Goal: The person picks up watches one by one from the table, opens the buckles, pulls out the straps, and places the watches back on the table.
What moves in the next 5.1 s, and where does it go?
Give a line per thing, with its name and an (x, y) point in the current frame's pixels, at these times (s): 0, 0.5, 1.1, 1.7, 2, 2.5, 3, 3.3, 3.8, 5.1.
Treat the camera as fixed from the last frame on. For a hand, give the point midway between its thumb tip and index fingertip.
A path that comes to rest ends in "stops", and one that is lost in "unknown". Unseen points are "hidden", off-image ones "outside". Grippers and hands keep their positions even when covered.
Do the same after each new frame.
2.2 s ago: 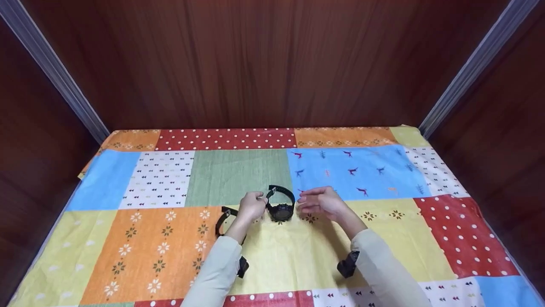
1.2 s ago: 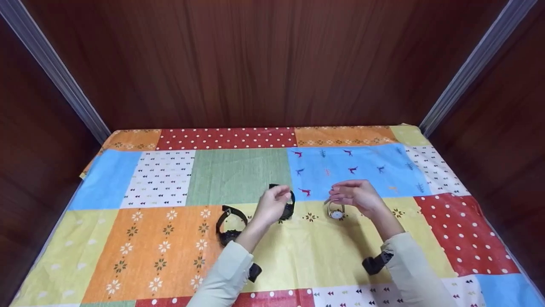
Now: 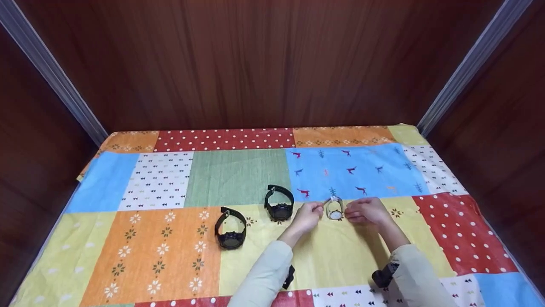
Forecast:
white-strap gold wristwatch: (335, 211) (335, 211) (332, 211) (324, 203) (313, 198) (297, 198) (292, 198) (291, 198) (291, 196) (289, 203)
left hand: (328, 205) (330, 211) (328, 214) (318, 203) (307, 199) (290, 197) (288, 199) (284, 196) (289, 192) (296, 195)
right hand: (351, 204) (348, 205) (345, 208) (335, 201) (325, 198) (310, 198) (306, 197) (304, 196) (303, 196) (298, 196)

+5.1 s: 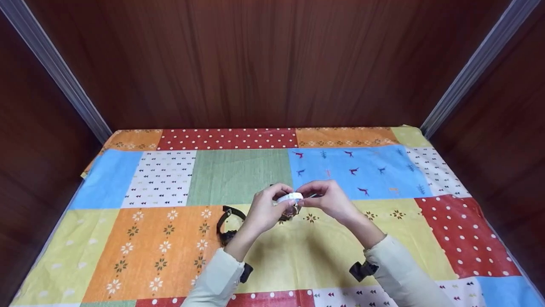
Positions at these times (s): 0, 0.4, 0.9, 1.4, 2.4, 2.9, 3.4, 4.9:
left hand: (299, 195) (298, 193) (296, 196) (292, 201) (290, 205) (297, 195) stops

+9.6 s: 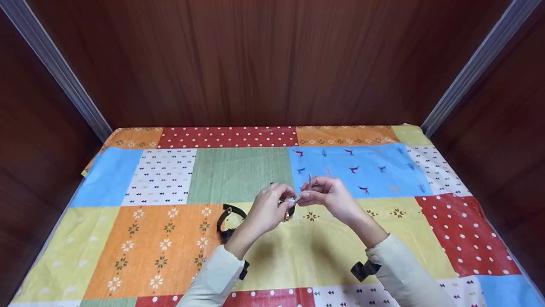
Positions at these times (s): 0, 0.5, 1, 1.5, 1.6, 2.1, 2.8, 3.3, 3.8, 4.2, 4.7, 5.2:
white-strap gold wristwatch: (292, 202) (293, 205) (293, 205) (292, 204) (292, 203) (292, 205) (292, 207) (293, 208) (295, 211) (295, 213) (301, 212) (309, 214)
left hand: (297, 196) (301, 197) (297, 196) (296, 201) (296, 200) (296, 201) (295, 197) (289, 191) (286, 192) (287, 192) (292, 191) (304, 193)
right hand: (305, 191) (304, 192) (305, 191) (306, 190) (306, 189) (304, 190) (299, 202) (304, 201) (309, 197) (309, 199) (315, 198) (322, 200)

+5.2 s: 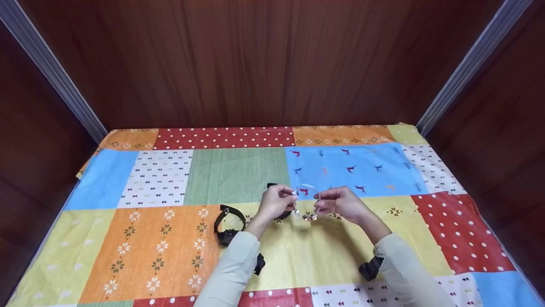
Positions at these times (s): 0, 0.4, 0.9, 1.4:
left hand: (301, 193) (307, 193) (307, 194) (311, 197)
right hand: (319, 199) (323, 200) (327, 200) (330, 200)

